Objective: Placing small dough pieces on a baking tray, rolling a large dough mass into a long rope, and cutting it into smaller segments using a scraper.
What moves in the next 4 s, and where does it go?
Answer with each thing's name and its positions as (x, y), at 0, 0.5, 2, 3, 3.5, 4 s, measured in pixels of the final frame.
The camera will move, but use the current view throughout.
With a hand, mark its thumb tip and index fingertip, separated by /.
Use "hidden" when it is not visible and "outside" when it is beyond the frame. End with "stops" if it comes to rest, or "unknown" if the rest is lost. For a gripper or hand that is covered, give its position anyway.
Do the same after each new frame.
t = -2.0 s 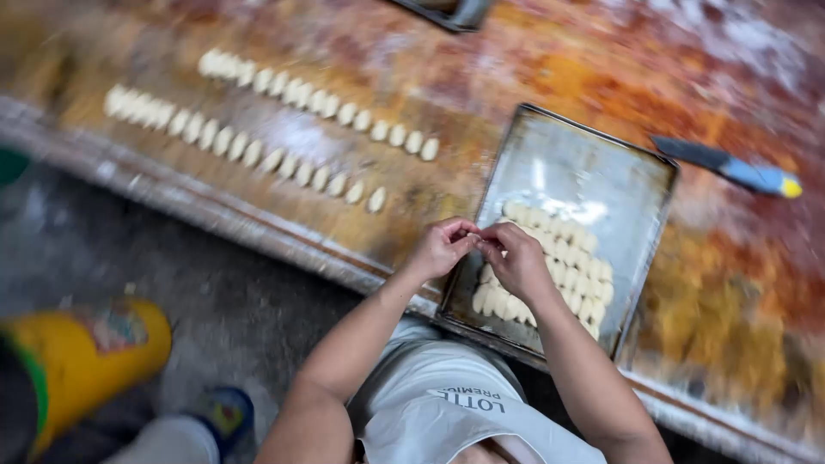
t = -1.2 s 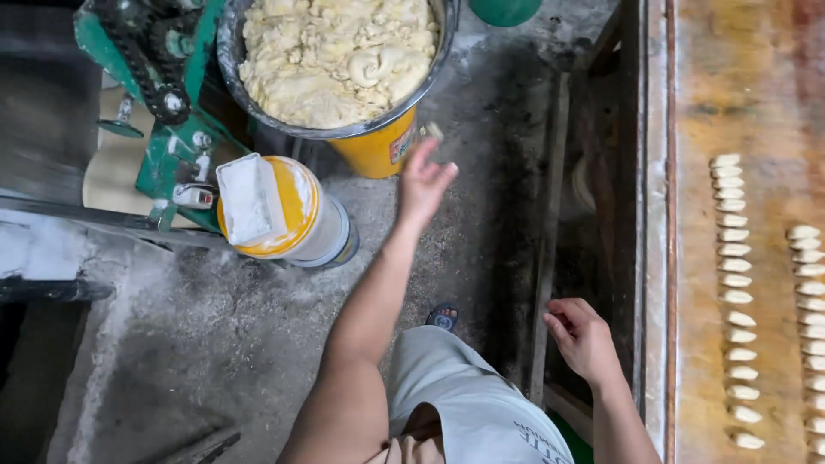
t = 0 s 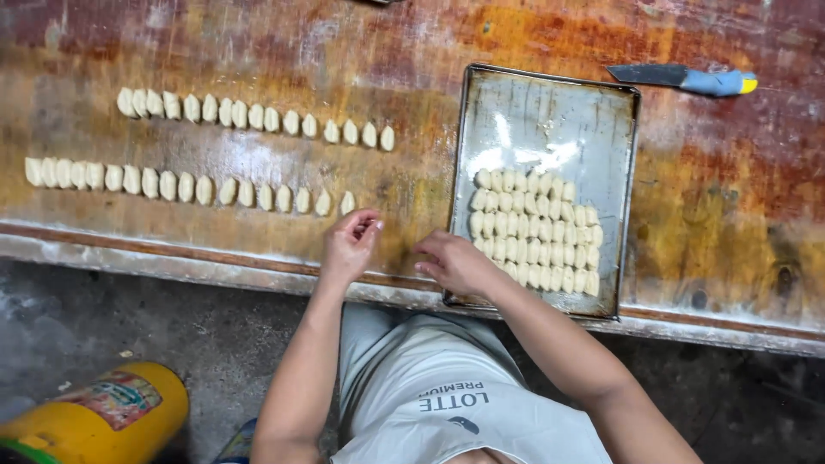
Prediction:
metal baking tray with dough pieces: (541, 191) (541, 191) (502, 189) (488, 176) stops
small bunch of dough pieces: hidden hidden (335, 132) (336, 139) (476, 147) hidden
small bunch of dough pieces: hidden hidden (299, 123) (311, 135) (454, 145) hidden
left hand: (381, 226)/(379, 216) (324, 147)/(324, 143) (406, 208)/(408, 199) (313, 138)/(318, 133) (450, 147)/(452, 145) (433, 143)/(437, 126)
right hand: (415, 269)/(413, 256) (392, 142)/(391, 135) (581, 204)/(584, 199) (332, 140)/(333, 130) (473, 147)/(476, 134) (471, 126)/(471, 116)

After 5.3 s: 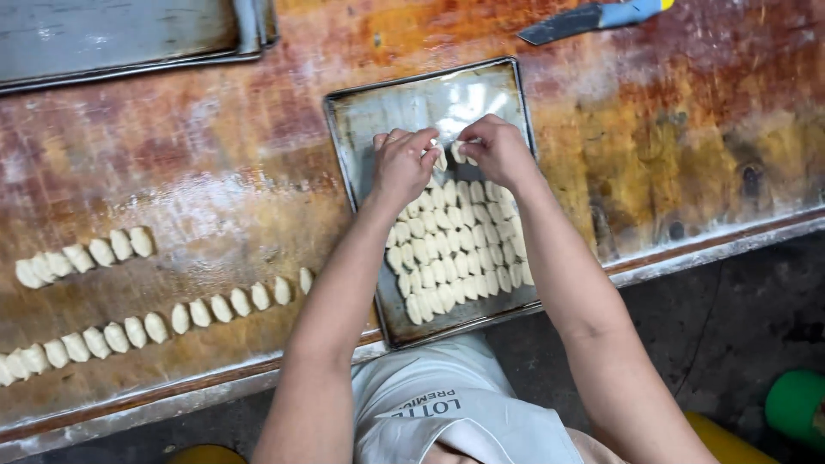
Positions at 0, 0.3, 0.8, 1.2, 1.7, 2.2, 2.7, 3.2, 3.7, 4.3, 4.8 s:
small bunch of dough pieces: (132, 242) (132, 242) (132, 242) (126, 243) (407, 151) hidden hidden hidden hidden hidden hidden
small bunch of dough pieces: (62, 263) (62, 263) (62, 263) (62, 263) (62, 263) (62, 263) (62, 263) (72, 259) (147, 241) (400, 156) (404, 154)
left hand: (436, 153)/(438, 138) (433, 168)/(433, 157) (233, 269)/(230, 261) (149, 315)/(148, 311) (320, 257)/(320, 251) (392, 261)/(392, 252) (61, 273)/(44, 264) (78, 261)/(80, 248) (145, 241)/(139, 231) (384, 163)/(391, 159) (230, 255)/(226, 245)
right hand: (460, 150)/(460, 139) (475, 147)/(464, 142) (208, 218)/(200, 203) (154, 235)/(157, 223) (405, 147)/(411, 137) (482, 137)/(478, 127) (158, 241)/(149, 226) (93, 254)/(102, 239) (174, 231)/(173, 225) (407, 147)/(406, 149) (309, 274)/(302, 256)

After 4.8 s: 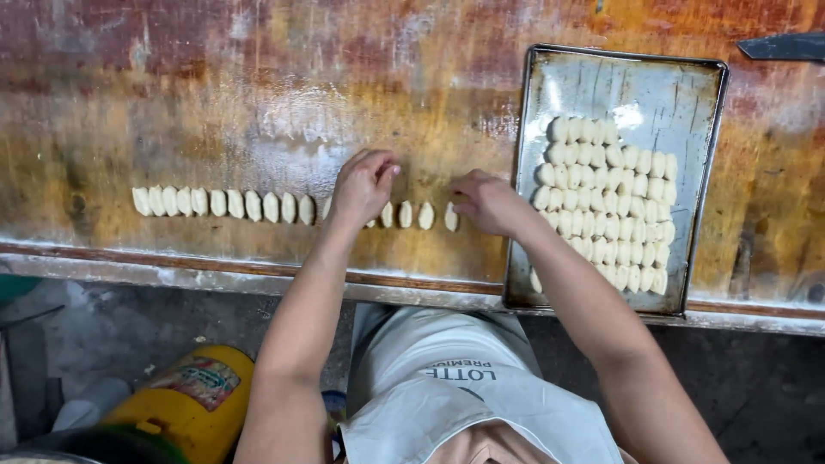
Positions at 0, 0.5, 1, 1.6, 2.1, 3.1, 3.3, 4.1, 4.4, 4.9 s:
metal baking tray with dough pieces: (616, 180) (616, 180) (616, 180) (616, 180) (616, 180) (616, 180) (619, 172) (487, 172) stops
small bunch of dough pieces: (440, 215) (436, 217) (632, 119) hidden hidden hidden hidden hidden hidden hidden
small bunch of dough pieces: hidden hidden (400, 208) (400, 208) (394, 212) (664, 143) hidden hidden hidden hidden
small bunch of dough pieces: hidden hidden (377, 200) (372, 208) (369, 213) (634, 136) hidden hidden hidden hidden
left hand: (395, 169)/(395, 158) (411, 181)/(413, 170) (523, 175)/(524, 166) (402, 170)/(403, 165) (376, 216)/(372, 207) (636, 126)/(633, 117) (535, 120)/(529, 106) (291, 169)/(288, 163) (295, 195)/(302, 184) (305, 202)/(304, 199)
right hand: (454, 212)/(450, 193) (432, 216)/(435, 206) (627, 123)/(631, 112) (481, 180)/(479, 174) (391, 213)/(394, 203) (672, 139)/(665, 131) (689, 174)/(695, 160) (406, 195)/(406, 176) (342, 203)/(344, 184) (331, 203)/(333, 194)

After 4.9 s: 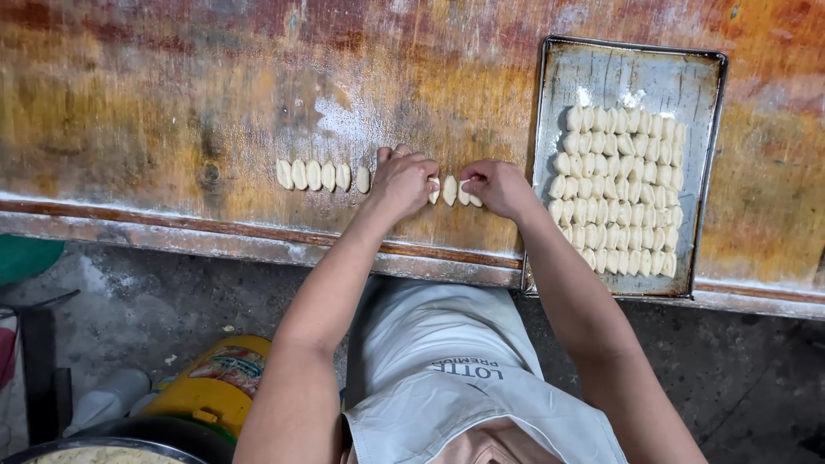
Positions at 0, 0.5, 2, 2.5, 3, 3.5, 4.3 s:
small bunch of dough pieces: (469, 192) (533, 152) hidden hidden hidden hidden hidden
small bunch of dough pieces: (441, 189) (467, 174) hidden hidden hidden hidden hidden
small bunch of dough pieces: hidden hidden (404, 184) (420, 180) (654, 90) (646, 102) hidden
small bunch of dough pieces: hidden hidden (377, 181) (377, 185) (642, 83) (623, 96) hidden
left hand: (434, 189)/(432, 186) (462, 169)/(459, 169) (372, 175)/(376, 166) (382, 178)/(379, 176) (644, 79)/(636, 77) (614, 84)/(614, 61) (295, 173)/(290, 167)
right hand: (463, 191)/(463, 182) (524, 150)/(523, 139) (403, 181)/(403, 166) (418, 173)/(417, 166) (654, 82)/(655, 81) (662, 87)/(662, 70) (334, 181)/(333, 172)

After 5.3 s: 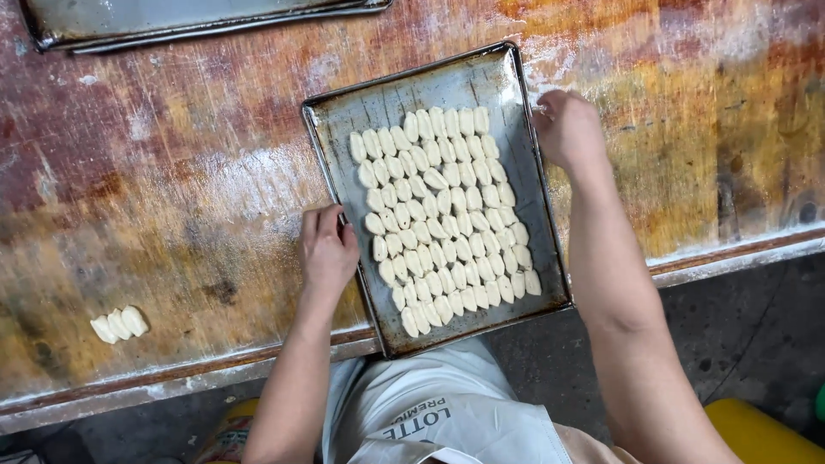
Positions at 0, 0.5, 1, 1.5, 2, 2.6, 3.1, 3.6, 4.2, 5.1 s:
metal baking tray with dough pieces: (438, 200) (377, 216) (353, 232) stops
empty metal baking tray: (200, 18) (200, 18) (200, 18) (200, 18) (200, 18) (200, 18) (200, 18) (200, 18) outside (623, 168)
small bunch of dough pieces: (119, 325) (119, 325) (119, 325) (190, 306) (339, 224) (377, 216) hidden hidden hidden hidden
left hand: (345, 228)/(342, 210) (274, 252)/(265, 236) (118, 319)/(119, 298) (203, 295)/(196, 284) (342, 220)/(345, 213) (384, 214)/(383, 202) (354, 205)/(348, 196) (325, 241)/(326, 237) (319, 247)/(316, 238) (419, 326)/(419, 321)
right hand: (535, 117)/(538, 107) (475, 145)/(478, 135) (162, 314)/(160, 294) (208, 293)/(210, 279) (403, 135)/(402, 126) (421, 157)/(418, 142) (416, 202)/(417, 193) (318, 61)/(320, 59) (367, 14)/outside (565, 260)/(572, 249)

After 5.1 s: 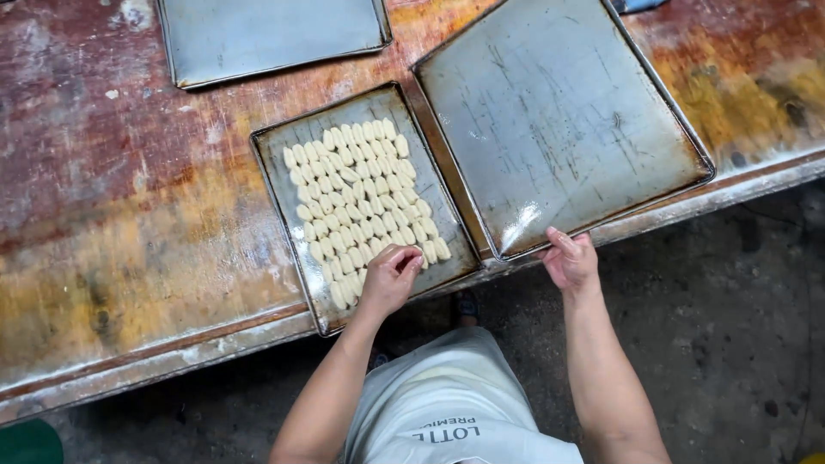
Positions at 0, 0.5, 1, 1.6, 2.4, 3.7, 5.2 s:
metal baking tray with dough pieces: (363, 206) (363, 206) (363, 206) (367, 205) (341, 230) outside hidden
empty metal baking tray: (561, 122) (519, 129) (385, 181) (376, 197) (346, 216) outside hidden
left hand: (422, 260)/(421, 255) (489, 241)/(488, 236) (328, 264)/(362, 237) (326, 296)/(318, 298) (312, 356)/(297, 329) outside unknown
right hand: (552, 238)/(556, 228) (510, 250)/(508, 252) (475, 277)/(443, 252) (452, 218)/(464, 199) (434, 203)/(422, 191) outside unknown

